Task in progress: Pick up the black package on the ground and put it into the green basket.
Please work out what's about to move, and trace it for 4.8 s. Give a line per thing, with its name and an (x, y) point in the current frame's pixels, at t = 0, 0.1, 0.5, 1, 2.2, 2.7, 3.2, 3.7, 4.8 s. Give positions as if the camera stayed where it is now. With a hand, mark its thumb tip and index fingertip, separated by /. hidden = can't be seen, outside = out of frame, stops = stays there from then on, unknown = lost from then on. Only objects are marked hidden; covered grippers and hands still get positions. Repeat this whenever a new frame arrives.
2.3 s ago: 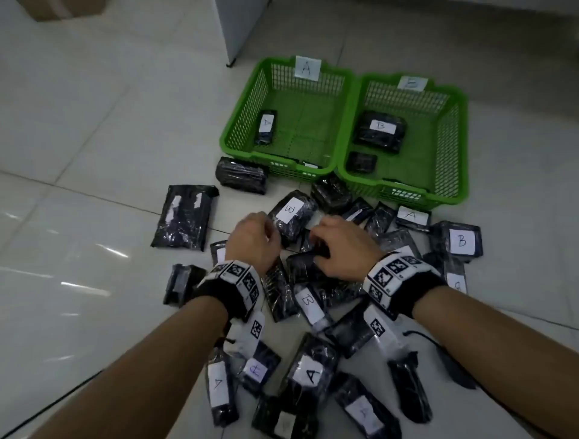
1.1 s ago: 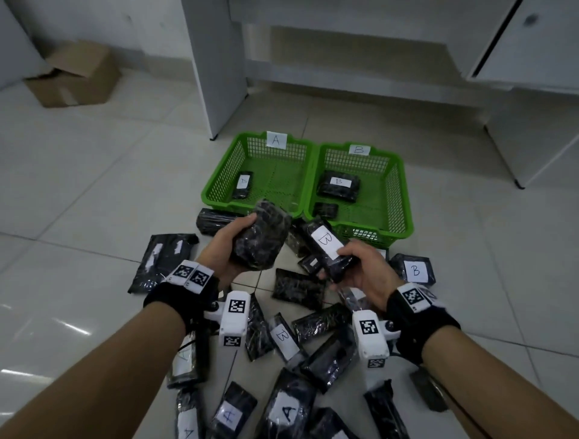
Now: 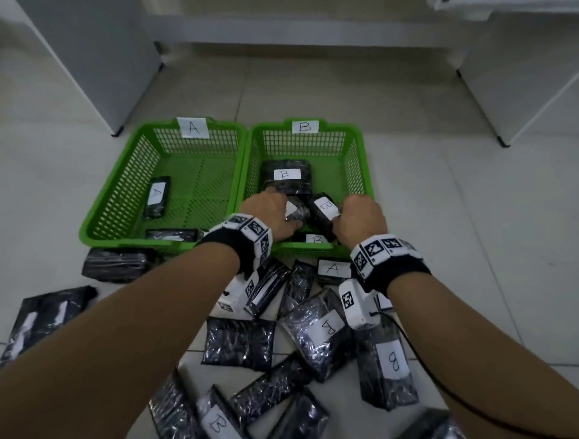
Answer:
black package labelled B: (293, 210) (294, 211) (275, 222) stops
slim black package labelled A: (174, 409) (174, 409) (174, 409) (181, 427) (141, 199) (198, 210) (183, 213) stops
small flat black package labelled B: (239, 343) (239, 343) (239, 343) (223, 336) (245, 220) (269, 186) (266, 191) (264, 196) (264, 196)
thick oblong black package labelled A: (119, 264) (119, 264) (119, 264) (119, 264) (119, 264) (119, 264) (119, 264) (121, 268) (41, 230)
chunky black package with red A: (237, 264) (237, 264) (237, 264) (237, 264) (237, 264) (237, 264) (237, 264) (229, 265) (193, 224)
left hand: (302, 219)/(275, 216) (302, 208)/(272, 220) (208, 262)/(192, 281) outside/(178, 399) (118, 219)/(105, 188) (183, 221)/(195, 215) (137, 212)/(139, 216) (99, 301)/(111, 266) (25, 236)/(78, 233)
right hand: (339, 222)/(346, 221) (336, 218)/(346, 219) (256, 275)/(260, 277) (222, 373)/(217, 327) (256, 223)/(254, 205) (270, 190)/(274, 180) (222, 185)/(238, 179) (232, 287)/(240, 279) (178, 227)/(205, 225)

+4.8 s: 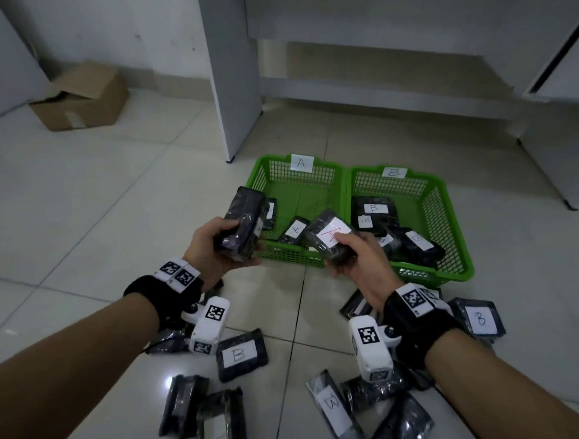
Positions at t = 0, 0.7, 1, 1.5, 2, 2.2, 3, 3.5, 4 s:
thick oblong black package labelled A: (242, 223) (275, 190) (279, 216) (271, 216) stops
chunky black package with red A: (329, 235) (307, 238) (305, 238) (314, 238) stops
large flat black package labelled B: (168, 341) (168, 341) (168, 341) (168, 341) (197, 305) (199, 304) (233, 253) (339, 198) (392, 211)
small rectangular black package labelled B: (242, 354) (242, 354) (242, 354) (242, 354) (234, 357) (237, 353) (309, 272) (415, 239) (429, 251)
left hand: (239, 225)/(258, 229) (288, 192)/(277, 195) (282, 213)/(264, 207) (243, 206)/(237, 208) (214, 333)/(187, 296) (208, 340)/(183, 297) (228, 252)/(243, 251) (340, 202)/(325, 174) (393, 221)/(385, 198)
right hand: (333, 235)/(340, 237) (309, 232)/(324, 232) (309, 233)/(317, 238) (258, 259)/(263, 256) (243, 376)/(233, 343) (243, 375)/(236, 332) (299, 288)/(312, 257) (407, 250)/(420, 245) (436, 256)/(435, 260)

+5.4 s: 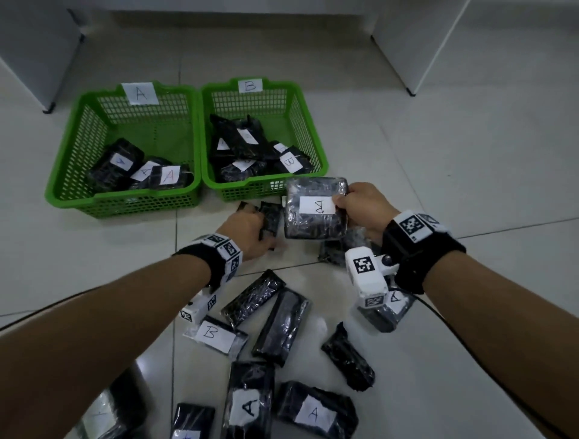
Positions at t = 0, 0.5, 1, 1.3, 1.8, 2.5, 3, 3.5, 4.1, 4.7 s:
square shiny black package labelled B: (316, 207) (318, 185) (277, 173) (297, 140) (270, 128) (274, 132) stops
small slim black package labelled B: (269, 220) (264, 213) (220, 144) (248, 115) (242, 128) stops
small thin black package labelled A: (300, 203) (300, 203) (300, 203) (300, 203) (300, 203) (300, 203) (303, 201) (304, 213) (274, 192) (225, 167)
large thick black package labelled B: (304, 241) (304, 241) (304, 241) (304, 241) (304, 241) (304, 241) (353, 245) (396, 209) (371, 199) (322, 179)
left hand: (278, 242)/(258, 230) (244, 217)/(254, 216) (200, 150)/(208, 138) (238, 113)/(242, 109) (241, 136)/(233, 133) (296, 201)/(289, 202) (302, 236)/(314, 211) (297, 227)/(300, 208) (273, 187)/(283, 194) (221, 150)/(240, 172)
right hand: (334, 200)/(334, 208) (339, 184)/(332, 184) (296, 175)/(312, 156) (304, 145)/(314, 124) (273, 133)/(278, 129) (342, 184)/(339, 177) (356, 264)/(358, 235) (410, 199)/(368, 214) (394, 187)/(347, 206) (325, 187)/(315, 189)

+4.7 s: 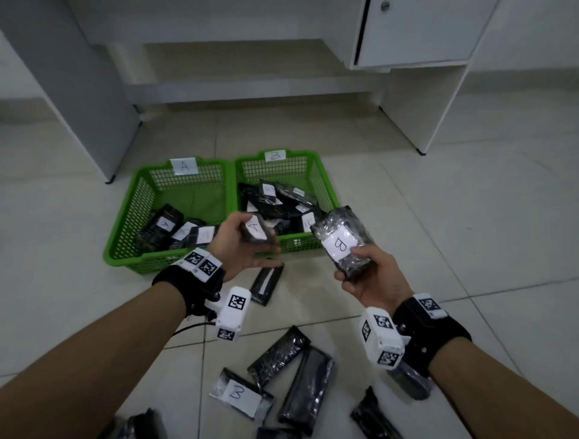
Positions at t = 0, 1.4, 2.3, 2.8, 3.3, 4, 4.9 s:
small thin black package labelled A: (256, 229) (210, 219) hidden hidden hidden hidden hidden
large thick black package labelled B: (343, 241) (298, 207) stops
slim flat black package with red A: (266, 283) hidden (273, 265) (188, 199) (185, 222) hidden hidden
boxy black package labelled B: hidden (349, 260) (340, 255) (258, 214) (258, 219) stops
small chunky black package labelled A: hidden hidden hidden (75, 434) (75, 434) outside (75, 311)
brick-shaped black package labelled A: hidden hidden (130, 437) (130, 437) (130, 437) outside (183, 273)
left hand: (253, 216)/(269, 234) (289, 275)/(281, 268) (265, 267)/(271, 253) (194, 217)/(186, 193) (180, 229)/(175, 222) outside/(90, 423) (75, 305)/(127, 288)
right hand: (347, 248)/(337, 248) (340, 271)/(351, 258) (329, 274)/(348, 239) (248, 234)/(262, 212) (225, 261)/(233, 242) outside/(95, 438) (182, 294)/(202, 268)

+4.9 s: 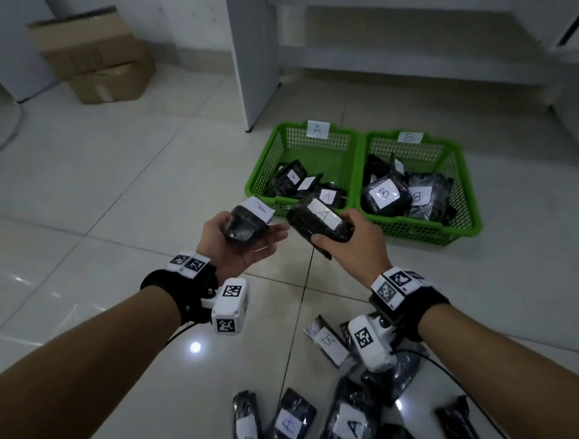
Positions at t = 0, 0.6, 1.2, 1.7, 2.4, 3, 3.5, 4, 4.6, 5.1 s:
small chunky black package labelled A: (249, 220) (272, 166) (275, 190) stops
brick-shaped black package labelled A: (319, 220) (313, 177) (312, 188) (322, 189) stops
slim silvery-black package labelled B: (330, 343) (330, 343) (330, 343) (330, 343) (319, 318) (305, 218) (348, 152) (417, 162) (414, 166) (412, 169)
narrow shiny black package labelled B: (368, 327) (368, 327) (368, 327) (368, 327) (362, 298) (361, 241) (413, 189) (448, 197) (452, 206) (452, 206)
boxy black package labelled A: hidden hidden hidden (547, 394) (547, 394) (547, 394) (547, 394) (547, 394) (547, 394) (561, 432)
left hand: (243, 216)/(276, 216) (261, 172)/(258, 150) (275, 187)/(279, 196) (314, 277)/(322, 272) (315, 327)/(321, 306) (304, 232)/(295, 209) (353, 161)/(340, 148) (417, 165)/(409, 159) (449, 180)/(431, 186) (442, 386)/(419, 326)
right hand: (314, 237)/(334, 222) (317, 191)/(328, 169) (322, 199)/(324, 191) (388, 300)/(384, 283) (376, 302)/(372, 294) (358, 258)/(365, 240) (409, 203)/(428, 195) (449, 194)/(453, 204) (479, 241)/(474, 242) (512, 395)/(530, 368)

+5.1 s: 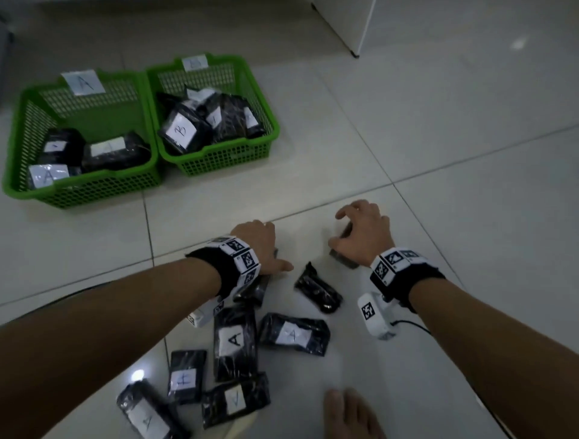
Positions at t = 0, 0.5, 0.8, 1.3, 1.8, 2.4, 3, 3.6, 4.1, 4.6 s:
long black package labelled B: (256, 284) (248, 211) (246, 199) (189, 179) (130, 156) outside (95, 80) (184, 85) (178, 95) (178, 95)
boxy black package labelled A: (345, 248) (326, 212) (309, 196) (246, 172) (185, 157) (90, 98) (122, 120) stops
left hand: (289, 266)/(264, 233) (257, 193)/(265, 201) (257, 170)/(270, 182) (213, 158)/(216, 158) (97, 140)/(109, 124) outside (102, 83)/(74, 92) (174, 79)/(163, 101) (254, 213)/(252, 216) (286, 368)/(304, 323)
right hand: (331, 243)/(338, 218) (338, 176)/(318, 196) (329, 174)/(305, 182) (245, 202)/(258, 170) (201, 180)/(211, 143) (110, 119)/(102, 91) (146, 109)/(162, 115) (220, 120)/(225, 95) (277, 217)/(282, 197) (318, 310)/(322, 281)

